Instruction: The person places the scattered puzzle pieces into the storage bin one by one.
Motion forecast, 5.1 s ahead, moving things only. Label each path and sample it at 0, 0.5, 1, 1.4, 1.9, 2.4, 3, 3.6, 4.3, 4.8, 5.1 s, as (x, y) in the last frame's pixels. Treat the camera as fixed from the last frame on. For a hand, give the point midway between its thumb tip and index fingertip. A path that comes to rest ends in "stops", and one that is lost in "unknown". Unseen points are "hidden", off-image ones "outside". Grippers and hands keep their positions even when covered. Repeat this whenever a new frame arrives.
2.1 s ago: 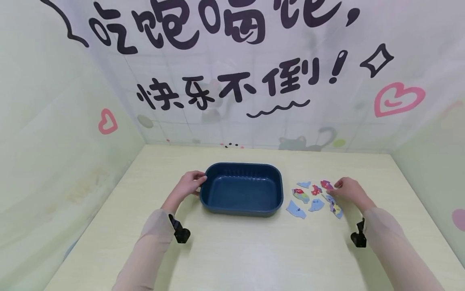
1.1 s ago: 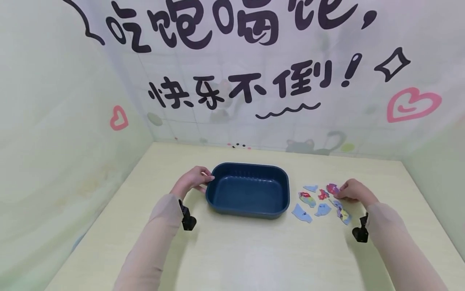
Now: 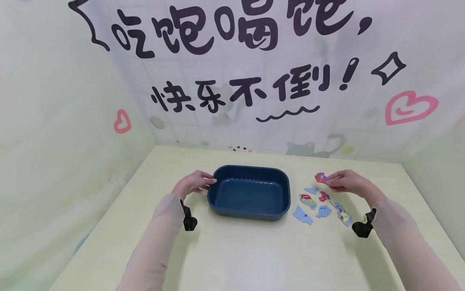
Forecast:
pink puzzle piece: (321, 178) (305, 176) (283, 172) (272, 176) (250, 179) (236, 181) (233, 185) stops
right hand: (317, 182) (301, 178) (280, 175) (268, 177) (247, 181) (233, 180) (230, 183) (245, 176) (285, 179) (315, 191) (330, 208)

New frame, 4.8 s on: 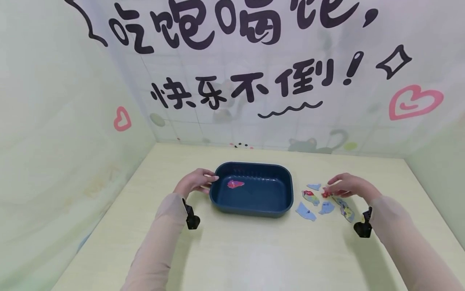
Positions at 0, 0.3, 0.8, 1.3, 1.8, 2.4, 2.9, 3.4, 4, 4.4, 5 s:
long blue and yellow puzzle piece: (345, 209) (345, 209) (347, 209) (346, 201) (333, 184) (309, 172) (284, 172) (269, 176) (259, 183) stops
right hand: (318, 188) (333, 205) (337, 205) (335, 203) (319, 186) (297, 174) (274, 173) (261, 177) (250, 183) (247, 182) (251, 178)

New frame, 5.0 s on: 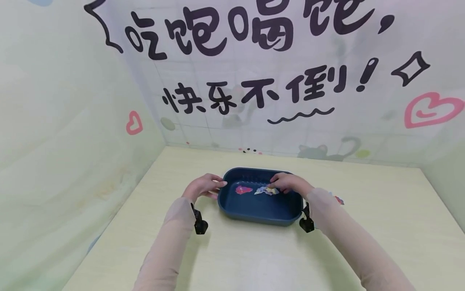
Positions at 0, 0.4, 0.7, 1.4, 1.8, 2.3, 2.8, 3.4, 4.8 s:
small red puzzle piece: (340, 200) (340, 200) (340, 200) (340, 200) (337, 200) (337, 200) (336, 198) (317, 185) (286, 195)
right hand: (260, 183) (269, 180) (280, 175) (316, 189) (325, 197) (325, 200) (324, 197) (304, 183) (274, 190)

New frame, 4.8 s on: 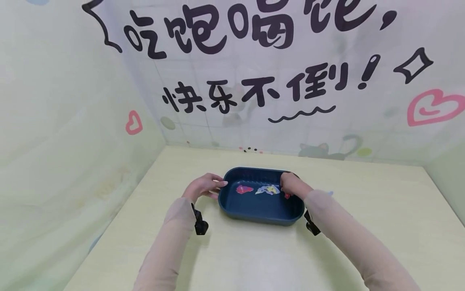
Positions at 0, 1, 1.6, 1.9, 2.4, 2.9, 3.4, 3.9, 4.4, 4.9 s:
small light blue triangular puzzle piece: (330, 194) (330, 194) (330, 194) (326, 192) (326, 193) (321, 185) (305, 175) (279, 183) (262, 190) (246, 196)
right hand: (275, 190) (299, 175) (318, 193) (319, 195) (319, 195) (312, 186) (297, 175) (272, 181) (258, 188) (241, 194)

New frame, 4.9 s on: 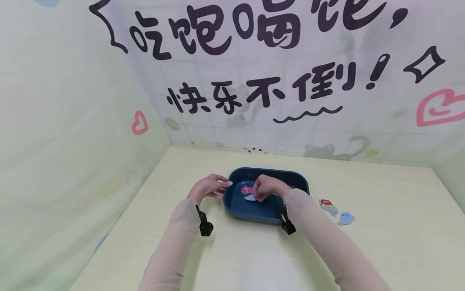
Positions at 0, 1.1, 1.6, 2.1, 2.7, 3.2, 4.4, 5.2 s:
green and red puzzle piece: (328, 206) (328, 206) (328, 206) (328, 206) (328, 203) (330, 195) (287, 187) (263, 197)
right hand: (245, 195) (269, 180) (300, 178) (319, 202) (317, 204) (313, 191) (274, 185) (254, 194)

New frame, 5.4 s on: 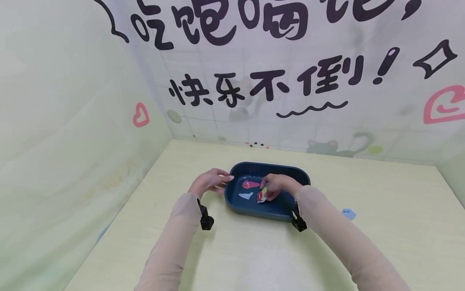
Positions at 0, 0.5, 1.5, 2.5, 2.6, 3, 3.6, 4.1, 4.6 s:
rounded light blue puzzle piece: (349, 213) (349, 213) hidden (346, 214) (347, 213) (347, 214) (351, 212) (339, 195) (309, 185)
right hand: (254, 191) (254, 190) (291, 173) (335, 211) (336, 213) (337, 216) (337, 210) (325, 196) (296, 184)

